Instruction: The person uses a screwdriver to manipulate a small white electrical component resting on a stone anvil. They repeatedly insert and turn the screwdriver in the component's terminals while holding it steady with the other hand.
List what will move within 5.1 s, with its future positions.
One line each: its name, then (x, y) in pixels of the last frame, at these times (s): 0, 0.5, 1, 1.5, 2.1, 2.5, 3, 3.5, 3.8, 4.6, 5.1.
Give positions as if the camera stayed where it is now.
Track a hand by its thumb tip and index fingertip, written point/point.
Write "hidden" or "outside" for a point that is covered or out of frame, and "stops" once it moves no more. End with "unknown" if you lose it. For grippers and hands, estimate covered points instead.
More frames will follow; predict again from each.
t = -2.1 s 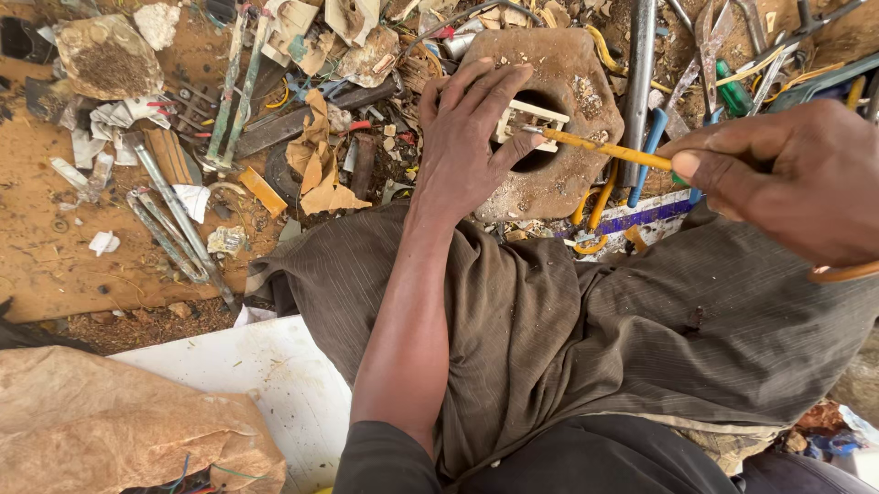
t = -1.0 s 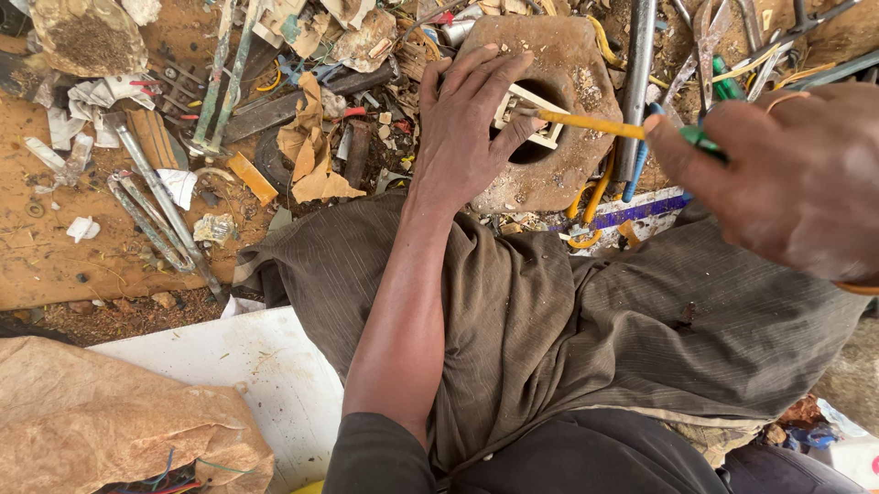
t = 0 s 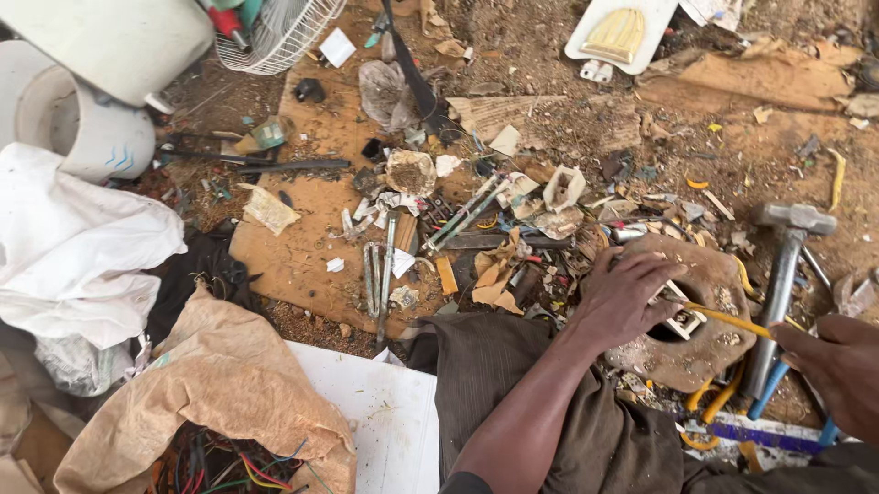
screwdriver with green handle and yellow shaft: (762, 332) (747, 332) (761, 352) (770, 382) (749, 391) (756, 385) (774, 370) (763, 363) (761, 350) (749, 371) (752, 358)
small white electrical component: (677, 310) (671, 309) (667, 315) (659, 317) (663, 317) (666, 317) (666, 317) (674, 322) (671, 318) stops
left hand: (687, 306)/(687, 263) (678, 308)/(674, 267) (673, 315)/(666, 268) (672, 336)/(661, 278) (671, 334)/(662, 277) (676, 332)/(666, 273) (675, 350)/(671, 280) (675, 350)/(669, 289) (675, 349)/(675, 285) (680, 325)/(668, 282) (684, 323)/(666, 287)
right hand: (782, 359)/(772, 338) (776, 363)/(761, 333) (808, 405)/(790, 363) (797, 427)/(780, 375) (769, 432)/(765, 397) (789, 427)/(773, 387) (812, 415)/(791, 384) (817, 433)/(793, 375) (830, 452)/(792, 352) (779, 416)/(778, 387) (796, 394)/(783, 368)

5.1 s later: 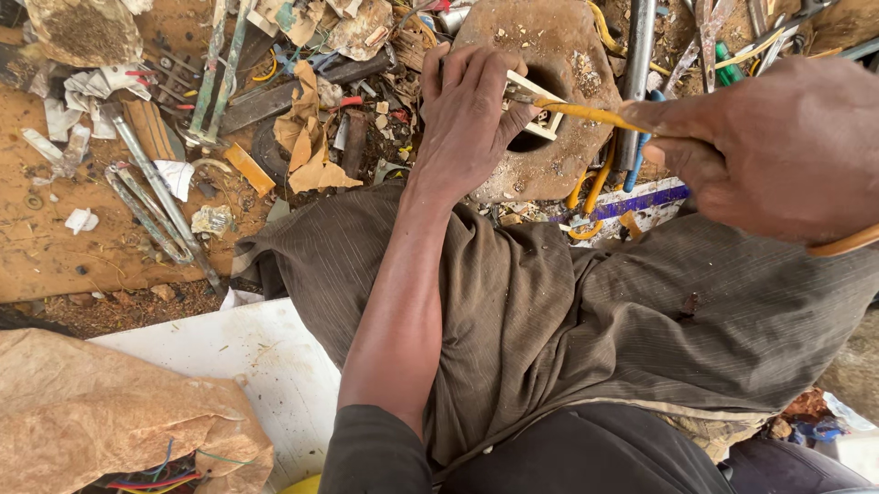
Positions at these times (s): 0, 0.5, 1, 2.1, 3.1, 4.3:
screwdriver with green handle and yellow shaft: (624, 122) (631, 126) (647, 108) (647, 106) (639, 95) (658, 115)
left hand: (546, 109)/(518, 67) (540, 150)/(519, 78) (539, 144)/(516, 70) (539, 143)/(514, 73) (540, 141)/(517, 68) (544, 137)/(527, 79)
right hand: (672, 148)/(656, 121) (680, 185)/(649, 136) (668, 123)/(647, 118) (676, 142)/(650, 106) (708, 160)/(674, 98) (674, 137)/(674, 119)

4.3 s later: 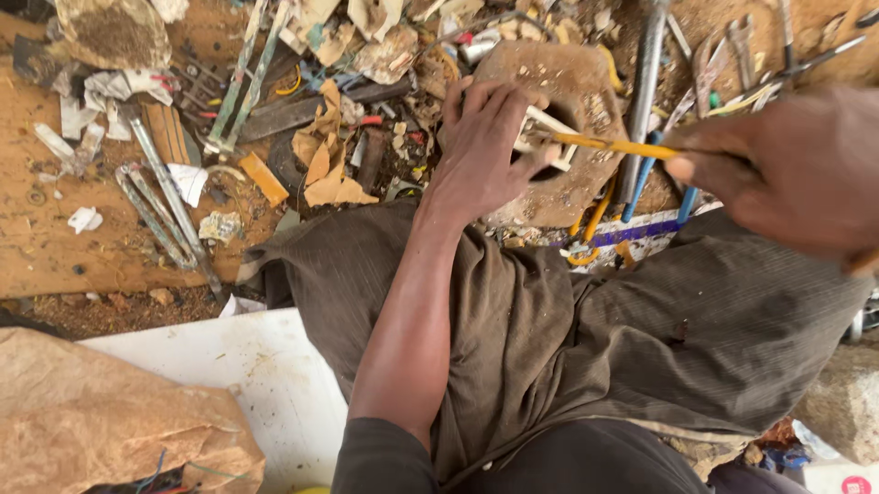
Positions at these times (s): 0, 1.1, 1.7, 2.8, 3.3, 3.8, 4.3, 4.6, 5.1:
screwdriver with green handle and yellow shaft: (662, 152) (650, 187) (641, 141) (658, 183) (663, 180) (667, 159) (667, 162) (664, 153) (663, 154)
left hand: (551, 165)/(539, 109) (544, 165)/(543, 101) (542, 166)/(544, 94) (557, 154)/(542, 105) (561, 156)/(540, 102) (554, 162)/(543, 102) (536, 170)/(548, 101) (538, 174)/(546, 104) (532, 167)/(542, 98)
right hand: (677, 175)/(675, 157) (664, 199)/(642, 175) (707, 197)/(660, 130) (685, 212)/(671, 181) (693, 209)/(680, 183) (683, 167)/(670, 154) (683, 176)/(658, 158) (720, 207)/(680, 161) (687, 173)/(693, 162)

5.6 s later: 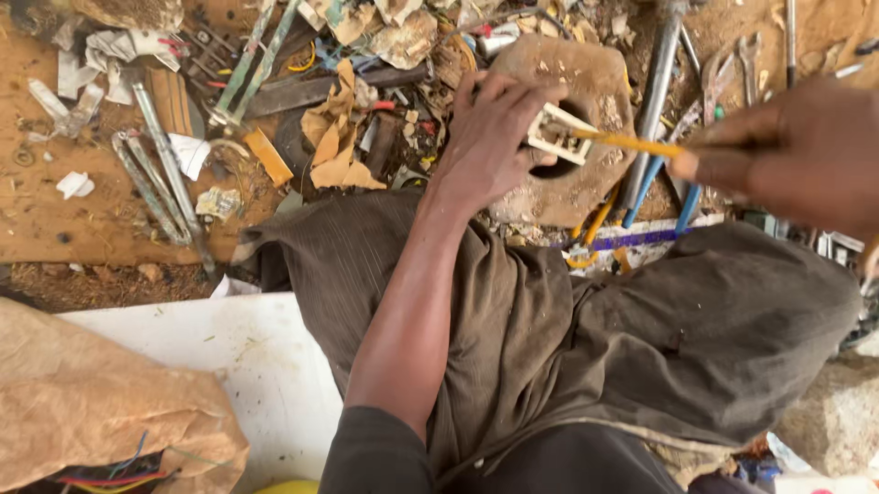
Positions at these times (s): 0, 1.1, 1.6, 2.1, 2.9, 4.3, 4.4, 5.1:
screwdriver with green handle and yellow shaft: (670, 151) (657, 138) (673, 150) (653, 199) (659, 207) (661, 145) (646, 148) (656, 184)
left hand: (542, 163)/(560, 89) (538, 170)/(553, 101) (546, 163)/(558, 87) (546, 172)/(539, 62) (553, 158)/(555, 103) (557, 165)/(561, 92) (548, 176)/(554, 103) (549, 161)/(560, 93)
right hand: (690, 171)/(700, 176) (717, 194)/(712, 127) (725, 185)/(700, 142) (667, 231)/(676, 205) (682, 237)/(693, 214) (707, 212)/(663, 132) (695, 187)/(658, 115) (694, 225)/(698, 188)

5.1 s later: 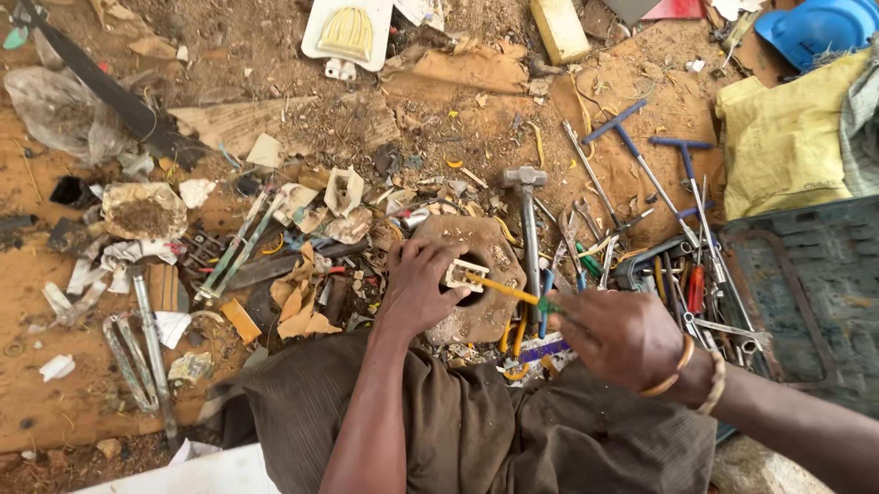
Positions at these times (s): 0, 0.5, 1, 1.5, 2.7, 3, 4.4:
screwdriver with green handle and yellow shaft: (530, 299) (560, 314) (556, 314) (563, 305) (567, 278) (566, 282) (534, 268)
right hand: (561, 322)/(555, 298) (583, 332)/(585, 307) (585, 331)/(582, 311) (593, 313)/(588, 301) (587, 287)/(582, 284) (579, 286)/(579, 287) (552, 279)/(569, 253)

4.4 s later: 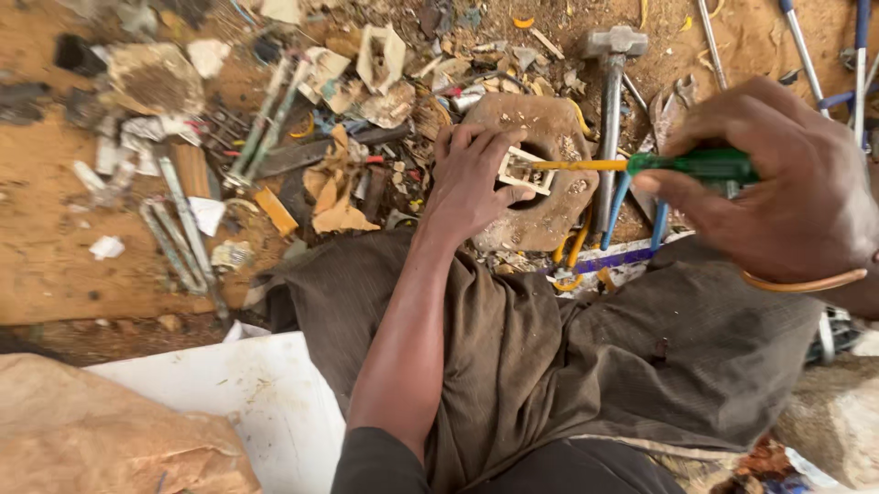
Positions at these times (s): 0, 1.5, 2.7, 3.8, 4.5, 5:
screwdriver with green handle and yellow shaft: (625, 166) (627, 201) (831, 425) (645, 222) (629, 243) (618, 241)
small white electrical component: (526, 170) (517, 172) (517, 172) (525, 214) (547, 217) (548, 216)
left hand: (529, 200)/(519, 135) (521, 202)/(517, 143) (734, 303)/(704, 256) (502, 233)/(493, 193) (517, 228)/(529, 196) (518, 225)/(531, 198)
right hand: (650, 182)/(679, 148) (665, 228)/(677, 212) outside/(851, 479) (678, 256)/(663, 234) (659, 242)/(707, 242) (652, 241)/(705, 242)

